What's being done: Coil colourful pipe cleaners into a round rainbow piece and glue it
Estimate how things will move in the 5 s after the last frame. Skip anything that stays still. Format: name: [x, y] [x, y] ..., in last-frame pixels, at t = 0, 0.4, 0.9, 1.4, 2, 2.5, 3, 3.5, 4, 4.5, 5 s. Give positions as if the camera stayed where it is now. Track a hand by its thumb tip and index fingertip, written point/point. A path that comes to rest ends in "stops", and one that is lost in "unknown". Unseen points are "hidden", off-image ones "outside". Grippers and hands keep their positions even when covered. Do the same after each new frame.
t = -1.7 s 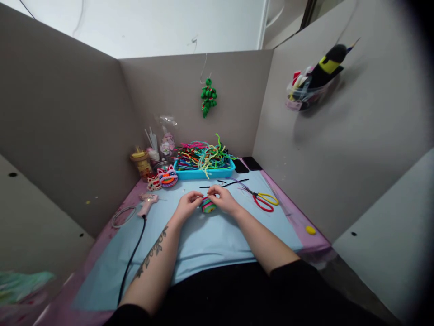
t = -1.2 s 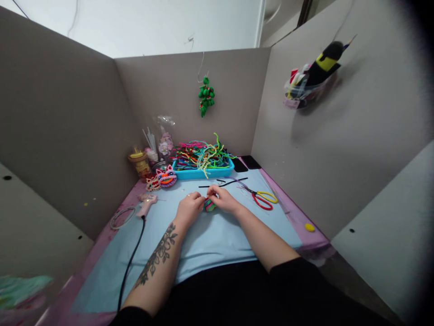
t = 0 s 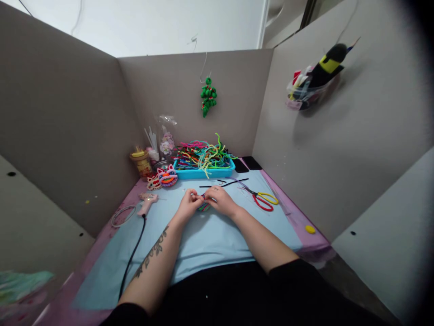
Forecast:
left hand: [204, 198]/[197, 195] [204, 199]/[201, 193] [202, 196]/[202, 199] [199, 192]/[199, 194] [202, 195]/[201, 197] [203, 197]/[202, 199] [199, 192]/[197, 196] [197, 192]/[195, 195] [198, 194]/[198, 195] [202, 197]/[203, 195] [201, 199]/[200, 195]
right hand: [207, 201]/[206, 201] [212, 191]/[215, 192] [209, 193]/[207, 185] [208, 191]/[208, 190] [207, 195]/[206, 194] [208, 191]/[207, 190] [210, 191]/[210, 193] [208, 194]/[211, 193] [211, 194]/[213, 192] [213, 197]/[211, 197] [213, 197]/[212, 197]

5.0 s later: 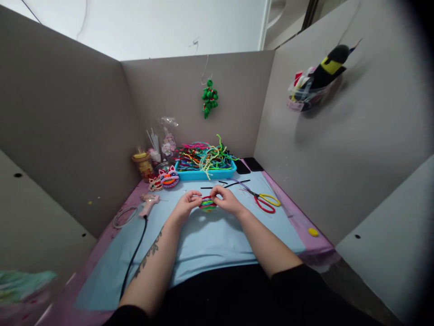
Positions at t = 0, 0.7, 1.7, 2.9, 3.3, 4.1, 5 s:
left hand: [202, 200]/[201, 196] [204, 201]/[202, 195] [208, 203]/[204, 197] [203, 201]/[202, 204] stops

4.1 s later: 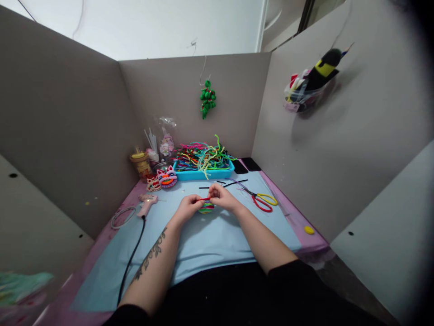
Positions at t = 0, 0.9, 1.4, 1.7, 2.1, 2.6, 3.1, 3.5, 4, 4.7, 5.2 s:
left hand: [205, 202]/[204, 205] [205, 202]/[203, 205] [203, 203]/[204, 205] [204, 203]/[204, 204] [205, 204]/[205, 199] [202, 199]/[203, 203] [203, 198]/[202, 203] [200, 194]/[199, 200] [204, 200]/[202, 197] stops
right hand: [210, 201]/[211, 194] [210, 201]/[206, 198] [208, 202]/[207, 202] [207, 202]/[206, 204] [205, 203]/[206, 203] [208, 200]/[209, 200] [207, 199]/[209, 201] [205, 200]/[206, 198] stops

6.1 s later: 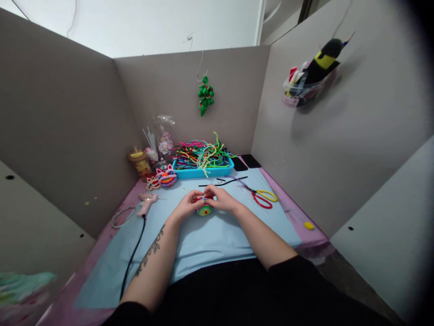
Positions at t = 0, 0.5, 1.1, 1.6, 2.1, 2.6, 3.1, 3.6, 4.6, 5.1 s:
rainbow pipe cleaner coil: [204, 206] [201, 201] [200, 196] [198, 195] [200, 195] [203, 192] [203, 192] [205, 193] [203, 196] [202, 195]
left hand: [205, 202]/[204, 195] [197, 195]/[193, 190] [206, 203]/[200, 185] [205, 202]/[201, 186] [206, 204]/[201, 183] [196, 194]/[197, 186] [201, 198]/[203, 189] [200, 196]/[204, 194] [196, 192]/[199, 190] [196, 191]/[196, 188]
right hand: [207, 201]/[204, 195] [206, 195]/[206, 189] [206, 191]/[207, 187] [201, 205]/[196, 199] [205, 192]/[201, 192] [210, 184]/[205, 187] [201, 200]/[203, 184] [200, 202]/[201, 186] [199, 208]/[200, 184] [199, 208]/[200, 184]

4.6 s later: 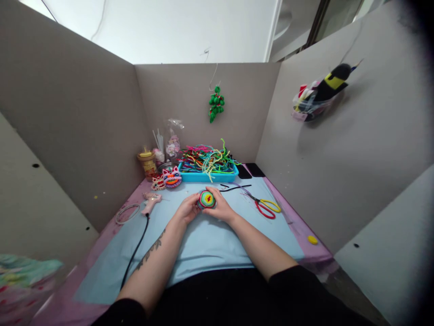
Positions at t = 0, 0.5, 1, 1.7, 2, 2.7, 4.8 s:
rainbow pipe cleaner coil: [207, 199] [206, 199] [207, 201] [202, 191] [205, 192] [203, 192] [207, 200]
left hand: [201, 195]/[204, 194] [201, 194]/[201, 191] [201, 195]/[202, 192] [206, 200]/[199, 185] stops
right hand: [203, 211]/[205, 188] [203, 212]/[205, 187] [203, 213]/[204, 189] [212, 195]/[215, 180] [213, 193]/[212, 189] [207, 202]/[204, 201] [213, 193]/[212, 195]

